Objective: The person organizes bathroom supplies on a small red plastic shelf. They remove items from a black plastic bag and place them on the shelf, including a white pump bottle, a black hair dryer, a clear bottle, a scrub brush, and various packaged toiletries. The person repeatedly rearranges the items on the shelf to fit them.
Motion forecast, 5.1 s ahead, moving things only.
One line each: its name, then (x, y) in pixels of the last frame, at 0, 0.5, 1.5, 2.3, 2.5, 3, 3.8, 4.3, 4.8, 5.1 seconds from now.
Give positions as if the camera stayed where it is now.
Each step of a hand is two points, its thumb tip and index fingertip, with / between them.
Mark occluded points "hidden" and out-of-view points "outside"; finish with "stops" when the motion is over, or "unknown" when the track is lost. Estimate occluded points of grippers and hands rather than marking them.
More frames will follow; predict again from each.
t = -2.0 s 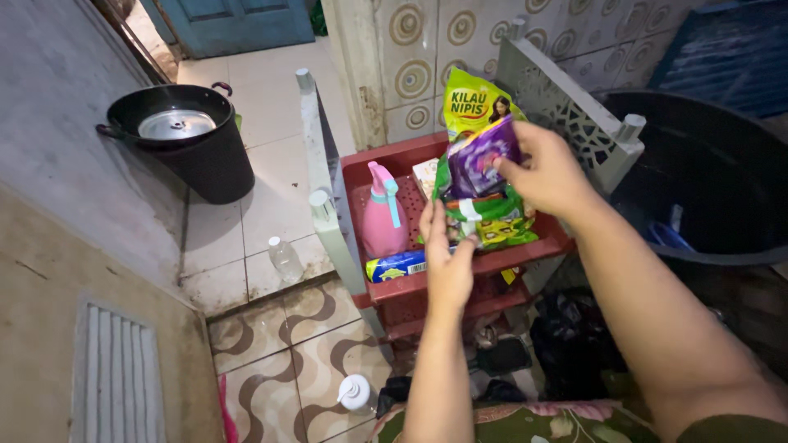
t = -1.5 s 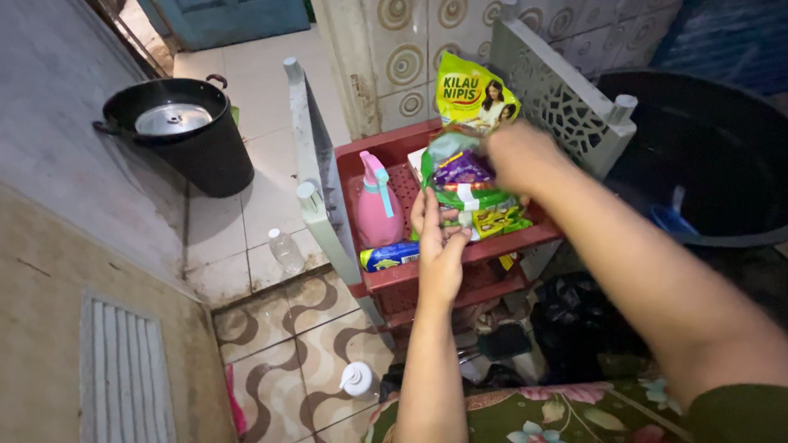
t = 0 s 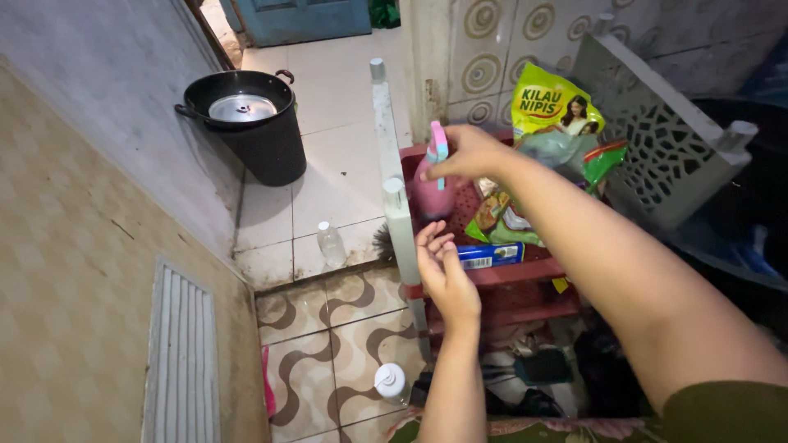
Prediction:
green plastic bag: (542, 197) (542, 197) (542, 197) (526, 191) (478, 189) (477, 189) (480, 219) stops
pink spray bottle: (433, 181) (445, 158) stops
white Giv soap box: (486, 187) (486, 187) (597, 143) (600, 234) (572, 230) (547, 233) stops
white pump bottle: (390, 381) (390, 381) (390, 381) (390, 381) (390, 381) (390, 381) (390, 381) (390, 381) (390, 381) (414, 373)
purple sachet pack: (541, 182) (541, 182) (541, 182) (515, 171) (464, 161) (471, 176) (489, 182) stops
left hand: (450, 243)/(438, 224) (460, 244)/(441, 223) (519, 258)/(503, 235) (476, 204)/(475, 188) (435, 203)/(434, 196) (443, 214)/(424, 202) (504, 334)/(496, 334) (505, 352)/(498, 335) (455, 344)/(451, 332) (408, 342)/(406, 336)
right hand: (429, 179)/(432, 158) (478, 172)/(479, 159) (579, 165)/(610, 102) (582, 239)/(631, 181) (554, 241)/(597, 193) (540, 251)/(559, 211) (589, 330)/(583, 322) (554, 375)/(535, 360) (506, 407)/(492, 400) (434, 398)/(414, 380)

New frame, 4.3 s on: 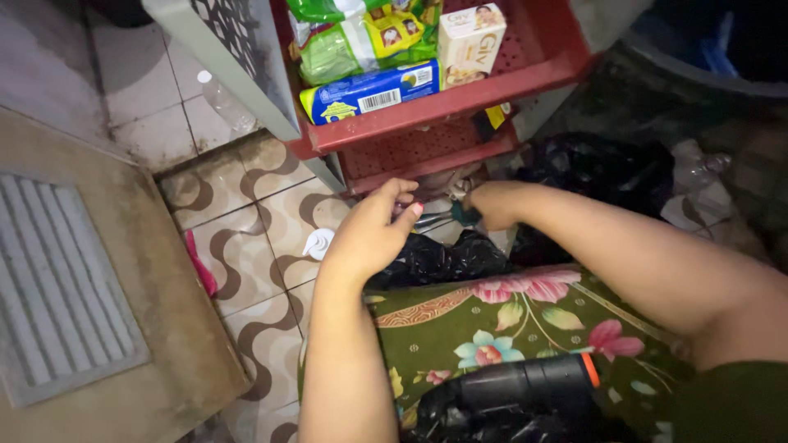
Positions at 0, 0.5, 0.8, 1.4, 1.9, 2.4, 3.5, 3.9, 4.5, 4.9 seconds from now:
green plastic bag: (363, 34) (363, 34) (363, 34) (363, 34) (363, 34) (363, 34) (362, 23) (357, 11) outside outside
white pump bottle: (320, 245) (320, 245) (337, 234) (396, 196) (535, 106) outside outside stops
purple sachet pack: outside outside outside outside outside outside (367, 26) hidden hidden hidden
left hand: (417, 209)/(411, 191) (357, 209)/(355, 195) (307, 213)/(308, 207) (348, 202)/(345, 194) (413, 158)/(416, 135) (449, 138)/(429, 89) (385, 132)/(331, 83) (398, 131)/(334, 79) (394, 134)/(343, 85) (384, 128)/(347, 90)
right hand: (484, 221)/(466, 209) (440, 256)/(428, 252) (367, 260)/(346, 247) (333, 245)/(313, 230) (615, 46)/(588, 10) outside (398, 113)/(386, 92) outside outside outside

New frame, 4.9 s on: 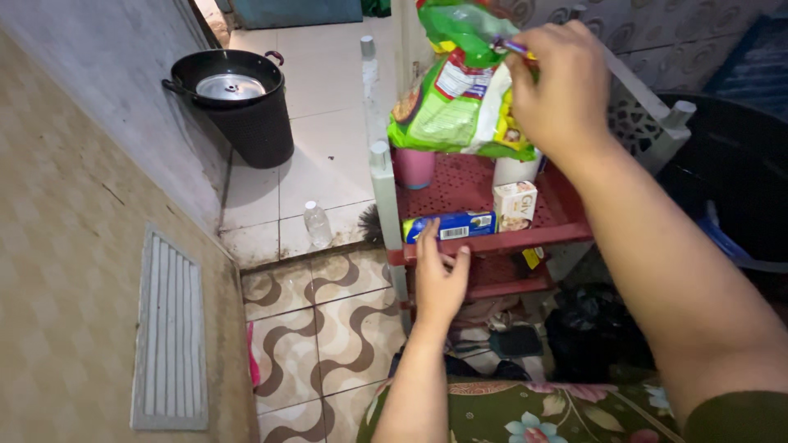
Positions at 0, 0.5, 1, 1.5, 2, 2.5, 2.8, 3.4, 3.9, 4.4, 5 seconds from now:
green plastic bag: (462, 92) (520, 299) (491, 270) (494, 277) (494, 287) (499, 281) (498, 278) (496, 278) (496, 288) (493, 286) (487, 293)
purple sachet pack: hidden hidden (499, 277) (488, 299) (504, 280) (612, 215) (595, 178) stops
strip of purple sachets: hidden hidden hidden hidden hidden (485, 276) (485, 276) (485, 276) (483, 284) (475, 297) (475, 280)
left hand: (460, 248)/(436, 221) (440, 254)/(445, 260) (480, 294)/(455, 283) (462, 301)/(468, 284) (460, 309)/(465, 278) (463, 303)/(467, 270) (468, 302)/(470, 268) (470, 301)/(470, 274) (470, 295)/(462, 293) (466, 314)/(466, 285) (464, 303)/(463, 277)
right hand: (517, 67)/(521, 59) (548, 271)/(545, 262) (501, 309)/(502, 300) (496, 322)/(490, 314) (516, 292)/(509, 283) (603, 204)/(592, 199) (590, 171)/(578, 156) (554, 214)/(552, 203) (500, 307)/(504, 277) (497, 304)/(477, 271) (506, 280)/(501, 278)

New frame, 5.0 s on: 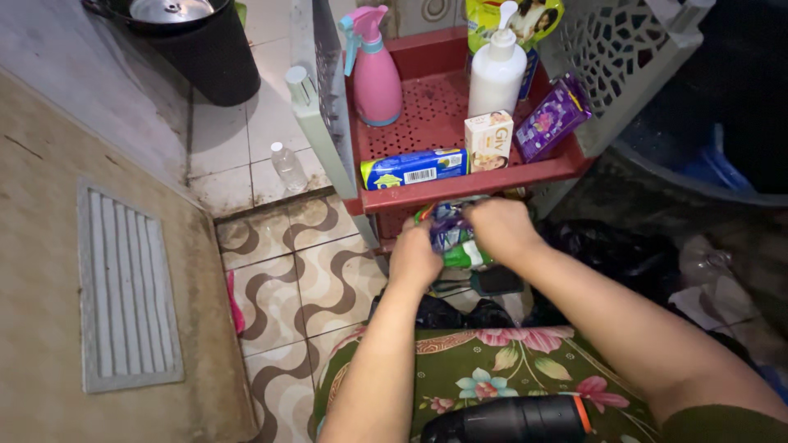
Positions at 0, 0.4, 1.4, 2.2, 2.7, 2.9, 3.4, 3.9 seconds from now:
green plastic bag: (458, 240) (467, 245) (480, 230) (480, 228) (481, 232) (480, 233) (471, 243) (485, 234)
strip of purple sachets: (448, 226) (497, 213) (556, 110) (538, 116) (541, 119) (542, 107) (552, 111) (552, 111)
left hand: (435, 252)/(434, 224) (435, 248)/(431, 218) (436, 244)/(436, 213) (435, 244)/(437, 212) (441, 249)/(448, 220) (447, 248)/(446, 218) (456, 242)/(440, 228) (454, 236)/(440, 233)
right hand: (479, 226)/(475, 223) (506, 202)/(502, 191) (568, 102)/(585, 80) (553, 94)/(554, 74) (561, 85)/(542, 56) (573, 71)/(559, 46) (483, 221)/(478, 211) (556, 126)/(568, 82)

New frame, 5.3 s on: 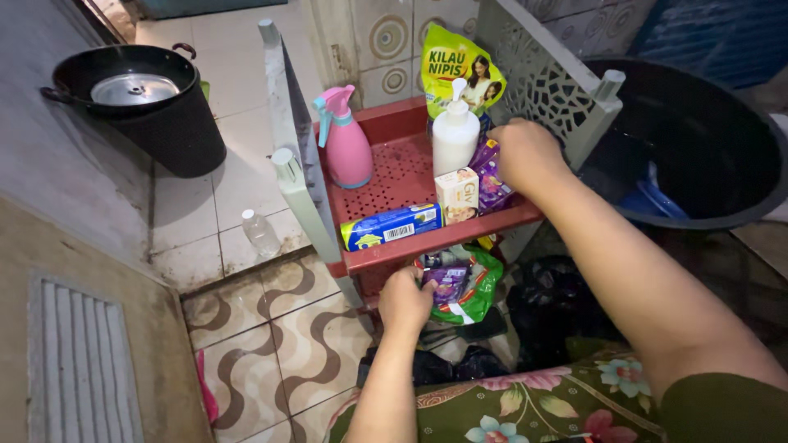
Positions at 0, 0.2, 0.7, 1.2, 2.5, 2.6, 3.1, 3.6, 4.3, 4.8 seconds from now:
green plastic bag: (463, 283) (462, 286) (461, 284) (451, 293) (455, 279) (449, 285) (447, 294) (447, 285) (453, 286) (460, 285)
small purple sachet: (446, 284) (446, 284) (446, 284) (446, 280) (496, 181) stops
left hand: (436, 285)/(423, 280) (433, 285)/(423, 281) (433, 283)/(419, 276) (432, 285)/(421, 281) (408, 294)/(411, 264) (407, 298)/(410, 265) (409, 318)/(408, 283) (408, 319)/(406, 273) (427, 316)/(426, 272) (424, 318)/(419, 269)
right hand: (508, 155)/(493, 139) (512, 154)/(499, 138) (511, 154)/(514, 135) (457, 287)/(456, 257) (496, 196)/(502, 166) (478, 243)/(477, 228) (476, 331)/(456, 320) (454, 320)/(436, 266) (480, 313)/(468, 269) (449, 301)/(427, 280)

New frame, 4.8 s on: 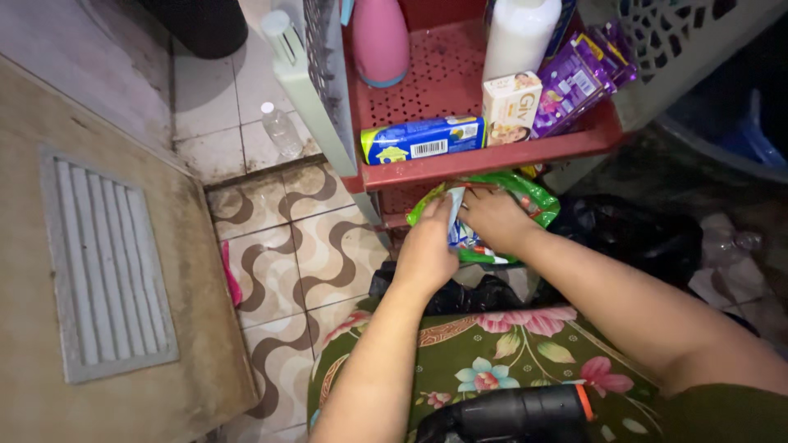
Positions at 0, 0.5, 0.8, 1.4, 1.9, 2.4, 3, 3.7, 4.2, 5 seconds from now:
green plastic bag: (492, 215) (492, 212) (492, 214) (481, 221) (483, 234) (480, 227) (491, 218) (487, 220) (487, 219) (493, 216)
blue and yellow box: (421, 140) (421, 140) (421, 140) (421, 140) (421, 140) (421, 140) (421, 140) (421, 140) (410, 144) (424, 83)
strip of blue and white sachets: (462, 229) (455, 232) (456, 233) (466, 235) (488, 226) (493, 238) (377, 77) (331, 126) stops
left hand: (446, 248)/(448, 193) (438, 243)/(441, 190) (439, 243)/(442, 190) (438, 232)/(434, 182) (439, 231)/(435, 187) (440, 230)/(435, 187) (441, 230)/(440, 188) stops
right hand: (476, 231)/(455, 205) (467, 224)/(452, 197) (465, 220)/(452, 203) (502, 230)/(499, 221) (533, 219)/(520, 208) (547, 218)/(531, 205) (451, 86)/(445, 59) (411, 155)/(425, 113) (432, 156)/(416, 115) (443, 100)/(437, 73)

